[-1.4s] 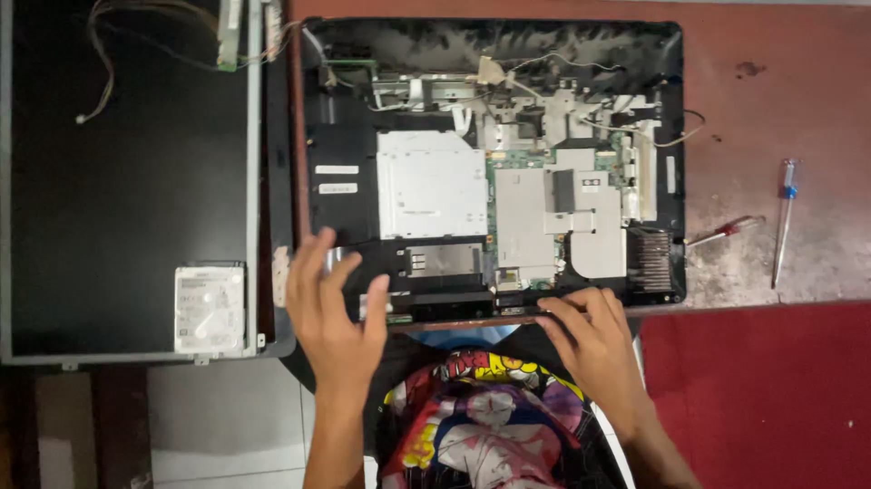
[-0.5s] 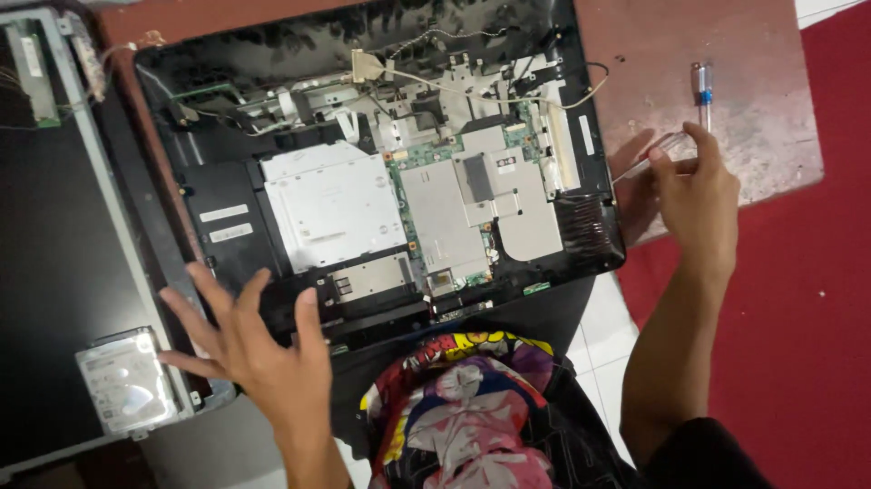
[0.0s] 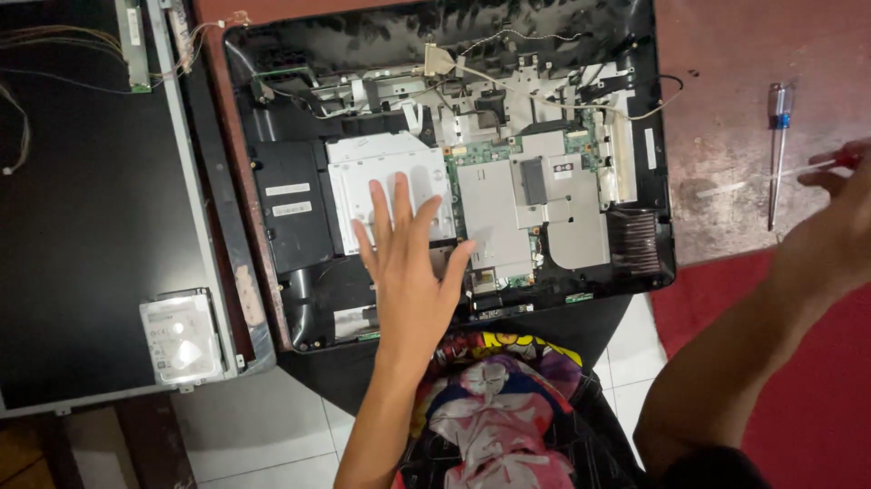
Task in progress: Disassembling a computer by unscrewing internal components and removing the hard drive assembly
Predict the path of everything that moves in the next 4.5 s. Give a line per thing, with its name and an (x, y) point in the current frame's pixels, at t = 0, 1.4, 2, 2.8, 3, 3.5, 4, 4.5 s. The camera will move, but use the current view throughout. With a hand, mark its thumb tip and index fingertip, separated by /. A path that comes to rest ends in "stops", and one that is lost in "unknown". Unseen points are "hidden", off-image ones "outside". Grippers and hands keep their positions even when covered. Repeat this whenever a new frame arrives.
red-handled screwdriver: (810, 167) (474, 181) (460, 198) (477, 200) (478, 198) (472, 197) (473, 201) (462, 201)
left hand: (471, 241)/(445, 203) (477, 238)/(457, 198) (475, 240)/(431, 181) (469, 240)/(433, 183) stops
right hand: outside/(846, 149) (474, 182)/(477, 147) (479, 195)/(454, 189) (491, 193)/(486, 184) (473, 197)/(484, 179) (498, 193)/(495, 183) (490, 204)/(477, 184) (480, 193)/(466, 196)

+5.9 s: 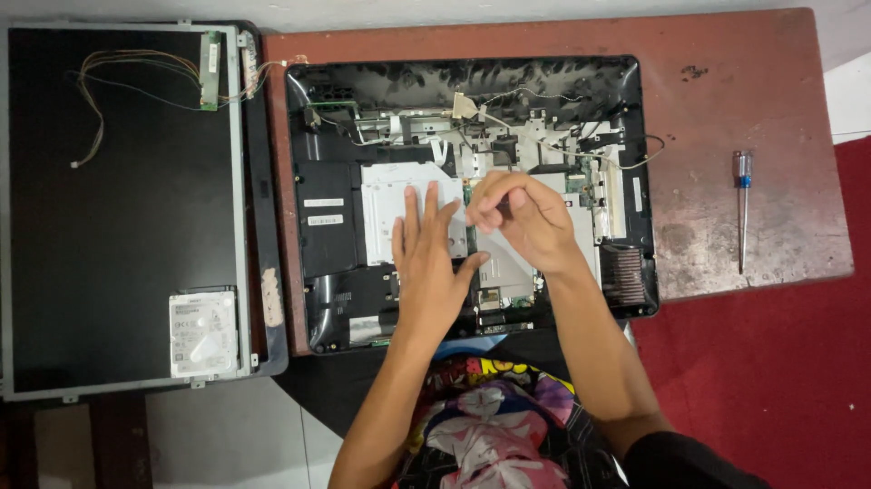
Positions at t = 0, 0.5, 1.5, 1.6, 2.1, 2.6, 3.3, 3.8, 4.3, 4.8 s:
right hand: (516, 190)/(486, 206) (517, 191)/(488, 204) (512, 199)/(492, 199) (512, 212)/(501, 204) (514, 197)/(479, 215) (509, 209)/(485, 212) (514, 200)/(478, 211) (513, 195)/(481, 207) (527, 187)/(485, 193) (533, 183)/(491, 190)

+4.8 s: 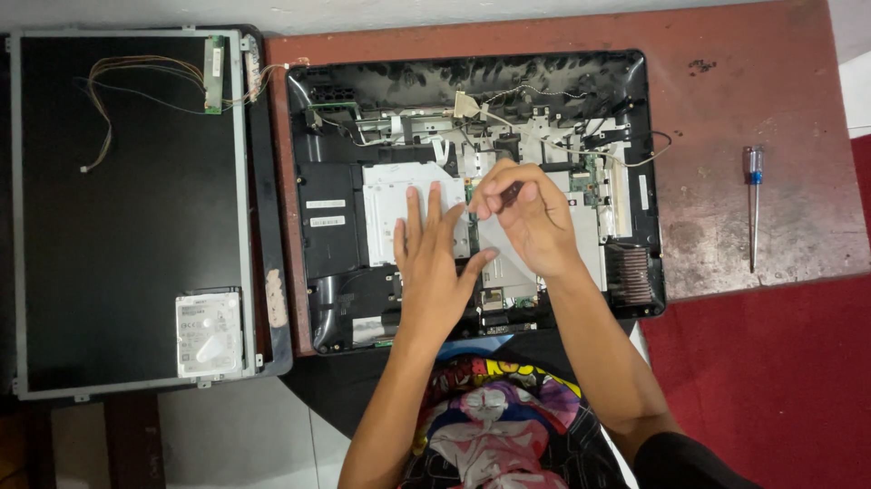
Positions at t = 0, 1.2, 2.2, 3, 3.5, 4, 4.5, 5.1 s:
red-handled screwdriver: (508, 197) (503, 210) (509, 199) (508, 201) (509, 200) (508, 202) (510, 200) (495, 212)
right hand: (533, 182)/(490, 189) (527, 204)/(503, 200) (559, 167)/(527, 180) (563, 169)/(528, 183) (545, 175)/(513, 190) (561, 172)/(528, 187) (544, 179)/(509, 194) (514, 198)/(469, 201)

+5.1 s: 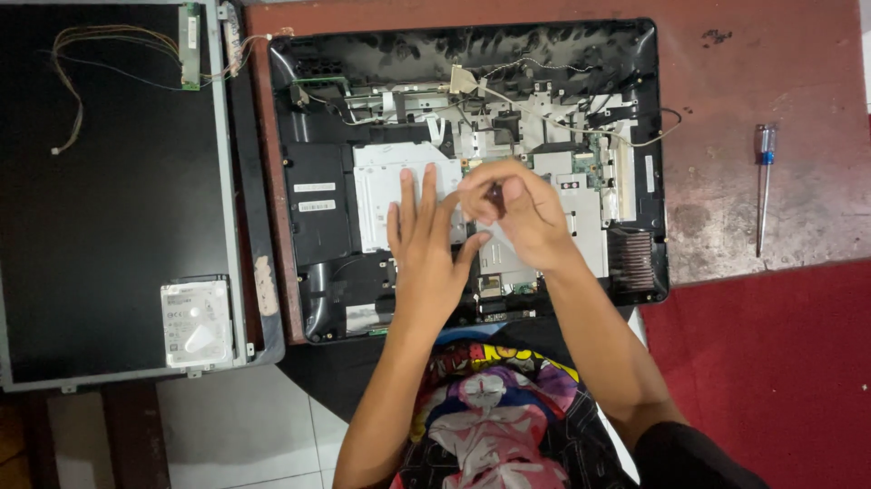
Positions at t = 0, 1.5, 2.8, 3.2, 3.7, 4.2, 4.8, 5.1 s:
red-handled screwdriver: (493, 198) (554, 195) (750, 209) stops
left hand: (490, 236)/(464, 197) (474, 228)/(470, 225) (696, 59)/(709, 49) (679, 52)/(690, 64) (681, 50)/(704, 39) (670, 69)/(691, 45) (691, 60)/(719, 32) (693, 59)/(721, 37)
right hand: (514, 184)/(466, 186) (647, 154)/(616, 156) (786, 195)/(810, 178) (784, 196)/(802, 179) stops

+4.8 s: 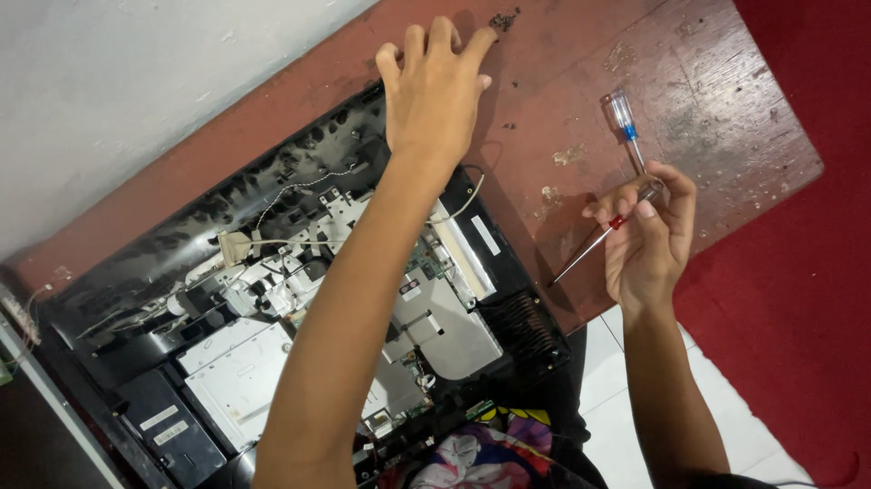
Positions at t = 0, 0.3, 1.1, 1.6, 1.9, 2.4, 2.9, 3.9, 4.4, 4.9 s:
red-handled screwdriver: (612, 225) (614, 226) (615, 224) (615, 226) (613, 226) (614, 223) (610, 202) stops
left hand: (479, 76)/(487, 35) (478, 76)/(492, 40) (475, 97)/(506, 73) (496, 99)/(494, 75) (495, 96)/(515, 75) (496, 101)/(508, 76) (481, 95)/(504, 83) (488, 90)/(502, 73) (493, 91)/(481, 47) (493, 90)/(477, 55)
right hand: (639, 203)/(652, 171) (640, 202)/(653, 170) (641, 202)/(653, 170) (642, 204)/(654, 171) (640, 203)/(653, 170) (641, 201)/(652, 168) (634, 177)/(641, 144) stops

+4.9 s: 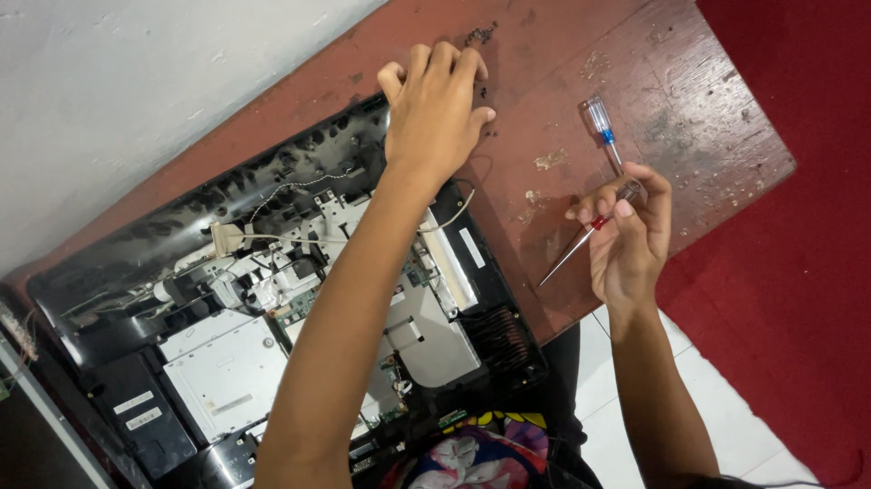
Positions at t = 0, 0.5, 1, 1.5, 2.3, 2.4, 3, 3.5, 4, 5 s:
red-handled screwdriver: (596, 224) (595, 225) (594, 226) (593, 228) (595, 227) (591, 225) (567, 226) (528, 248) (531, 255) (561, 290)
left hand: (491, 111)/(478, 77) (491, 112)/(484, 85) (491, 112)/(483, 83) (471, 92)/(482, 78) (458, 46)/(475, 33) (437, 66)/(454, 58) outside outside/(165, 474) (228, 488)/(177, 465) (370, 472)/(347, 465)
right hand: (618, 204)/(630, 173) (618, 204)/(628, 172) (617, 203)/(629, 171) (617, 205)/(629, 174) (618, 200)/(628, 171) (615, 200)/(628, 166) (581, 194)/(598, 161) (519, 224)/(518, 202) (523, 243)/(525, 220) (576, 231)/(580, 211)

